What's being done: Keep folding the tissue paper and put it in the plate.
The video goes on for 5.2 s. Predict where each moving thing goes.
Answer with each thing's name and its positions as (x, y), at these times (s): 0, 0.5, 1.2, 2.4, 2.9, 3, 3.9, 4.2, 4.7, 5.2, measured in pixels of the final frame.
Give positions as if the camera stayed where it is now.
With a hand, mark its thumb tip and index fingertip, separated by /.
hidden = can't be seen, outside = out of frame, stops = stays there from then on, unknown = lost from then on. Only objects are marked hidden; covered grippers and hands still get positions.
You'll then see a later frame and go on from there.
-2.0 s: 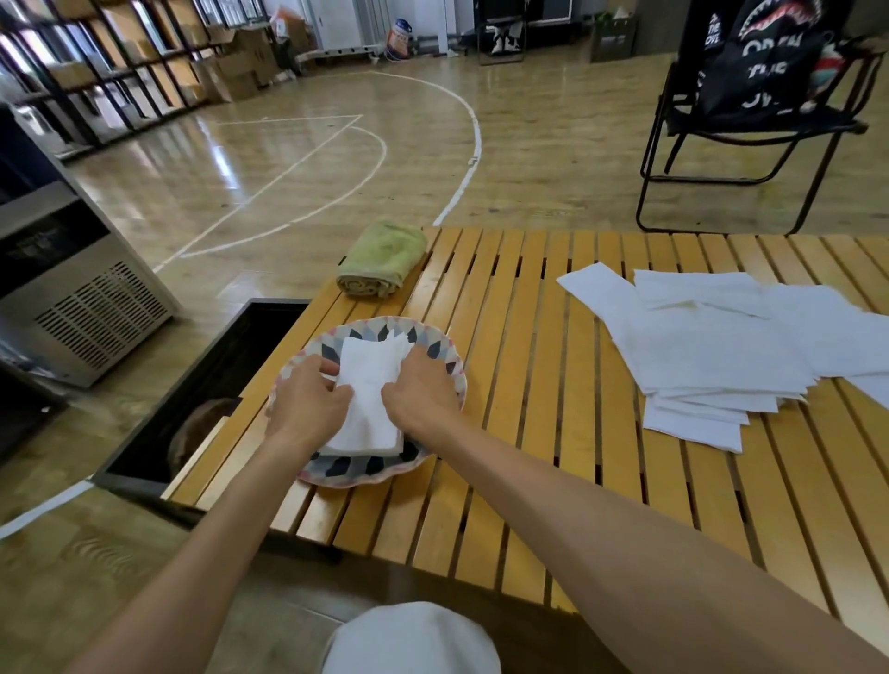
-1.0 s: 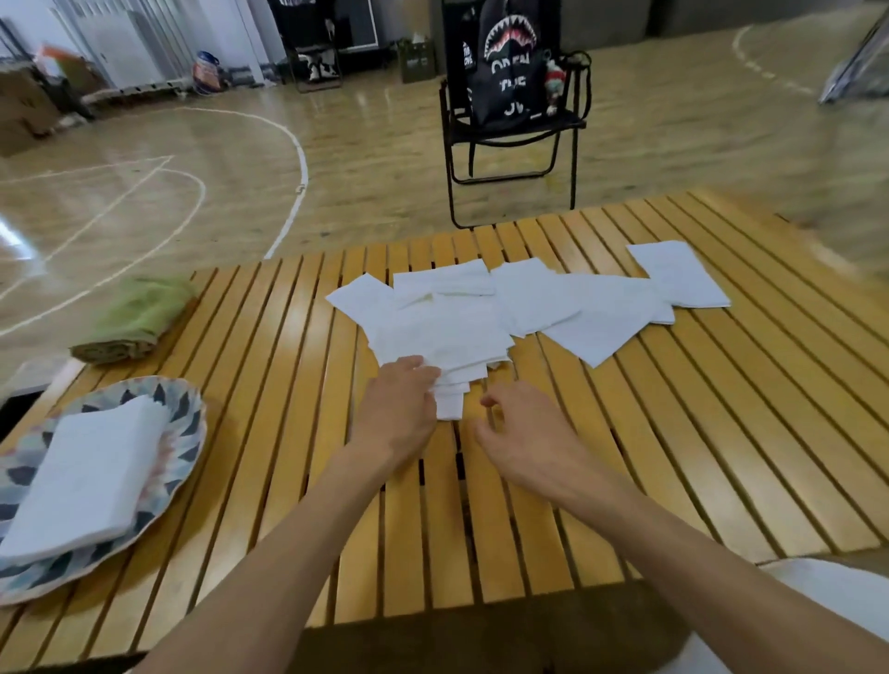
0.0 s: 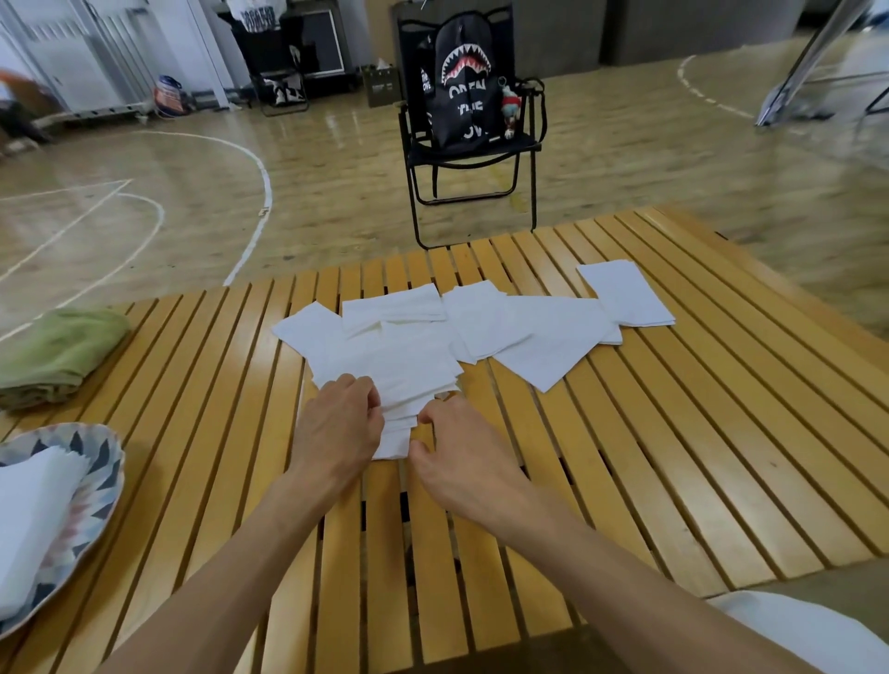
white tissue sheet: (390, 366) (392, 370) (382, 424) (382, 446) (401, 520) (401, 531) stops
white tissue sheet: hidden hidden hidden (380, 378) (380, 378) (380, 378) (380, 378) (382, 379) (375, 452) (375, 455)
left hand: (376, 403)/(375, 406) (375, 405)/(369, 411) (353, 478)/(341, 482) (306, 433)/(324, 430) (340, 482)/(348, 482) (346, 491)/(347, 490) (383, 453)/(375, 410) (369, 443)/(360, 399) (311, 442)/(324, 428) (316, 453)/(293, 409)
right hand: (415, 429)/(418, 418) (418, 429)/(419, 420) (426, 438)/(404, 379) (421, 361)/(408, 374) (441, 464)/(447, 465) (452, 467)/(455, 469) (418, 463)/(419, 446) (423, 457)/(423, 437) (419, 435)/(410, 411) (425, 418)/(424, 404)

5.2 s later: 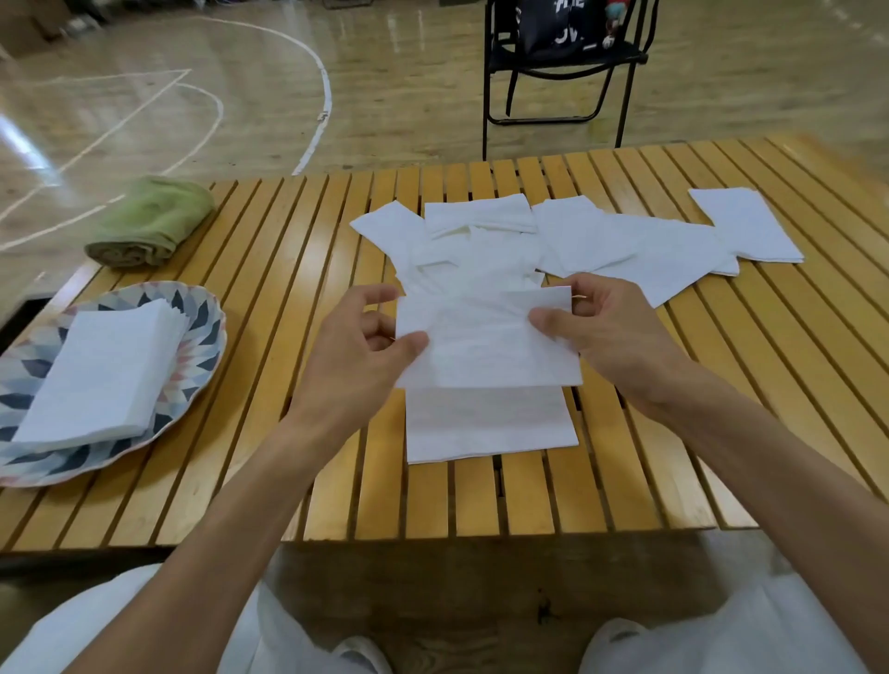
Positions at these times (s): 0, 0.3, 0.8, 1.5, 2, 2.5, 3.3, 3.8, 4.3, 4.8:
white tissue sheet: (488, 338) (479, 327) (482, 365) (490, 415) (490, 411) (492, 417) stops
white tissue sheet: (479, 214) (479, 214) (479, 214) (479, 214) (479, 214) (479, 214) (479, 214) (490, 214) (458, 201) (356, 284)
left hand: (422, 332)/(399, 287) (412, 326)/(394, 291) (420, 344)/(399, 298) (425, 400)/(415, 384) (423, 392)/(407, 361) (465, 398)/(469, 387) (455, 241)/(453, 248) (461, 234)/(457, 216) (405, 190)/(414, 198) (334, 297)/(324, 295)
right hand: (532, 314)/(530, 301) (544, 292)/(537, 301) (542, 348)/(560, 294) (539, 386)/(546, 382) (545, 387)/(562, 368) (511, 404)/(505, 390) (531, 338)/(525, 338) (527, 341)/(523, 341) (529, 340)/(525, 342) (518, 349)/(516, 353)

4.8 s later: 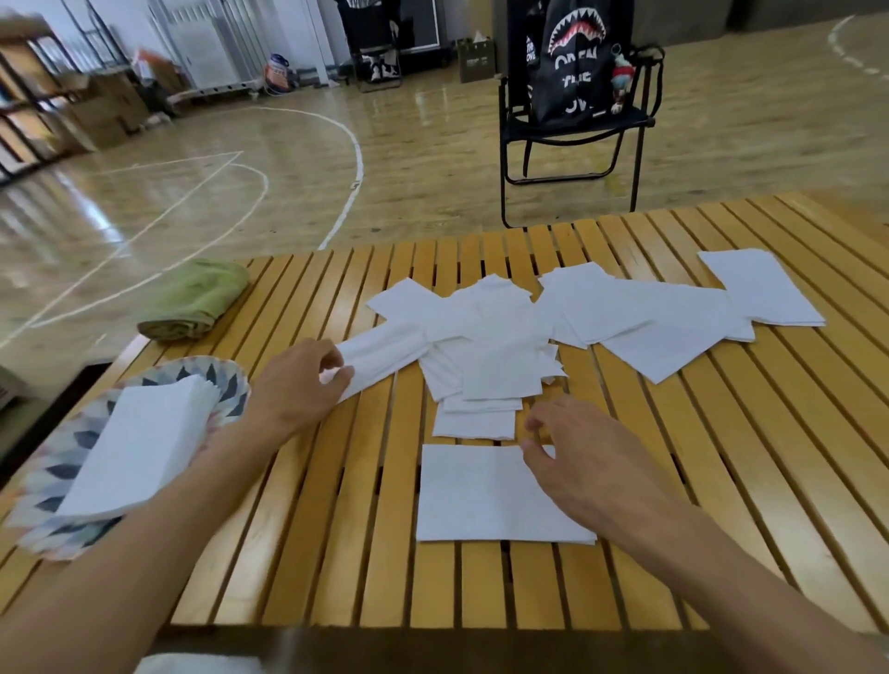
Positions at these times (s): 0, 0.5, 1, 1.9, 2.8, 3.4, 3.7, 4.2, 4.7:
white tissue sheet: (372, 354) (386, 346) (385, 346) (417, 316) (514, 386) (489, 411) (500, 471) (504, 492) (499, 496)
left hand: (351, 369)/(342, 367) (365, 365)/(362, 363) (370, 353)/(362, 351) (393, 263)/(403, 272) (433, 376)/(431, 366) (411, 390)/(418, 396) (429, 438)/(430, 451) (438, 457)/(433, 465) (434, 444)/(424, 437)
right hand: (523, 425)/(522, 427) (525, 422)/(524, 424) (519, 426)/(521, 425) (494, 401)/(516, 349) (532, 376)/(496, 348) (541, 381)/(526, 372) (551, 442)/(557, 444) (557, 465)/(567, 466) (561, 460)/(583, 437)

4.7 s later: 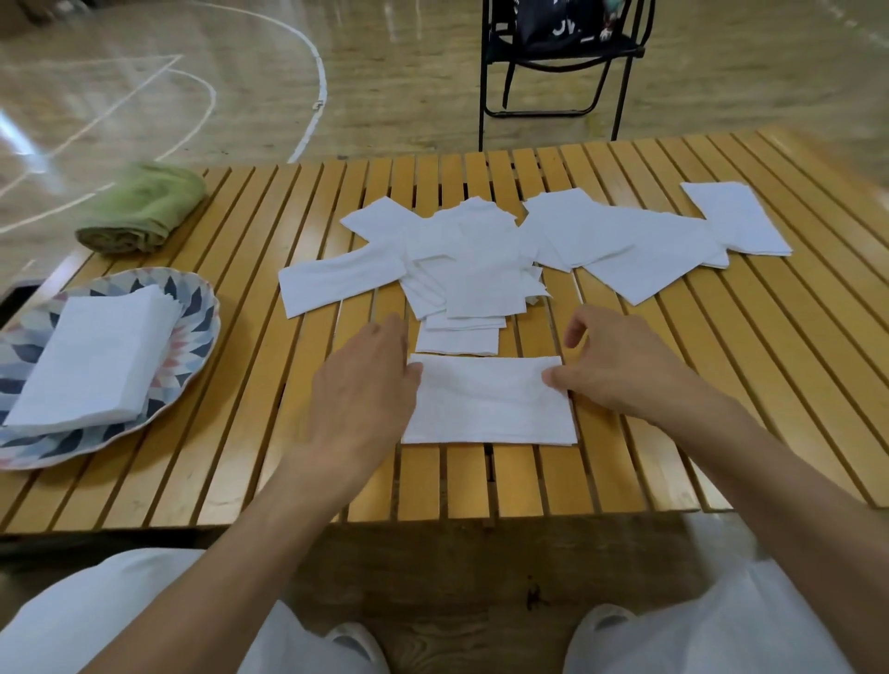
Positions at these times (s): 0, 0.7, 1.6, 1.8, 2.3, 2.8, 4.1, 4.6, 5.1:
white tissue sheet: (340, 278) (340, 278) (349, 272) (336, 253) (368, 249) (455, 316) (472, 354) (475, 345) (475, 321)
left hand: (421, 354)/(411, 347) (368, 288)/(367, 282) (339, 253)/(337, 259) (328, 225)/(324, 233) (345, 220)/(335, 219) (449, 288)/(449, 304) (417, 297)/(445, 312) (403, 297)/(425, 309) (386, 291)/(422, 263)
right hand: (545, 372)/(566, 350) (489, 386)/(484, 371) (486, 377)/(478, 362) (485, 372)/(481, 359) (487, 341)/(489, 343) (467, 332)/(461, 312) (521, 290)/(492, 306) (522, 296)/(500, 295) (540, 284)/(513, 265)

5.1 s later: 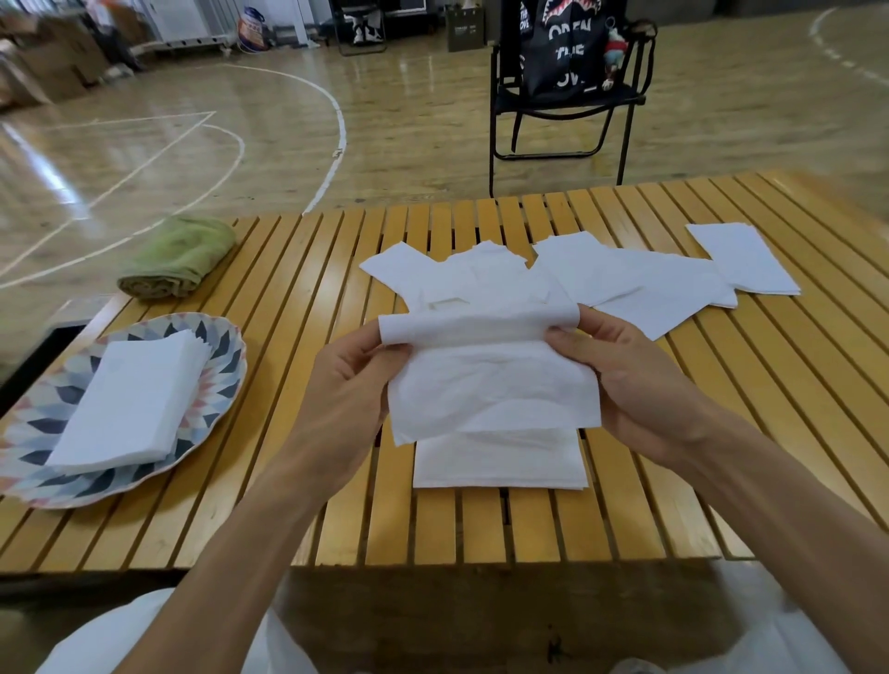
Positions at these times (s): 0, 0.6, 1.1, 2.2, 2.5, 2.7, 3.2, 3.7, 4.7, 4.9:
white tissue sheet: (489, 370) (490, 382) (498, 434) (504, 443) stops
white tissue sheet: (498, 312) (498, 312) (498, 312) (498, 312) (498, 312) (498, 312) (498, 312) (494, 314) (522, 350) (517, 353)
left hand: (405, 339)/(438, 314) (429, 364)/(445, 355) (452, 417)/(456, 382) (509, 458)/(500, 392) (507, 465)/(486, 397) (507, 465)/(486, 397) (478, 368)/(480, 345) (483, 309)/(464, 303) (508, 394)/(522, 373) (472, 371)/(472, 340)
right hand: (550, 331)/(523, 313) (543, 336)/(538, 323) (553, 431)/(547, 382) (515, 443)/(492, 390) (523, 448)/(505, 393) (523, 446)/(505, 391) (539, 364)/(527, 358) (560, 351)/(549, 338) (537, 328)/(502, 326) (539, 337)/(512, 325)

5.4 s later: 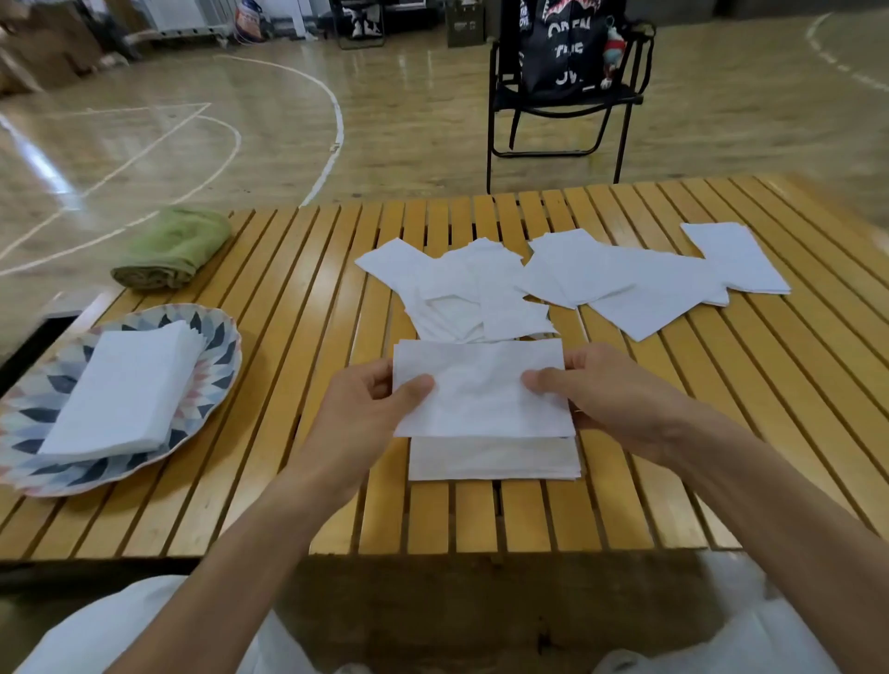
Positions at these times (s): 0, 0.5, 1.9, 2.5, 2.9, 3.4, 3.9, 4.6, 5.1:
white tissue sheet: (482, 388) (494, 425) (495, 434) (483, 432) (482, 433) (532, 431) stops
left hand: (429, 373)/(432, 358) (436, 408)/(431, 424) (474, 442)/(484, 414) (461, 457)/(458, 392) (467, 453)/(460, 395) (548, 292)/(551, 283) (582, 291)/(580, 292) (613, 290)/(624, 285) (587, 294)/(596, 275)
right hand: (523, 376)/(511, 384) (532, 406)/(542, 422) (511, 437)/(495, 408) (497, 432)/(489, 381) (502, 448)/(504, 397) (543, 385)/(553, 373) (570, 373)/(585, 380) (574, 359)/(583, 365) (584, 366)/(599, 387)

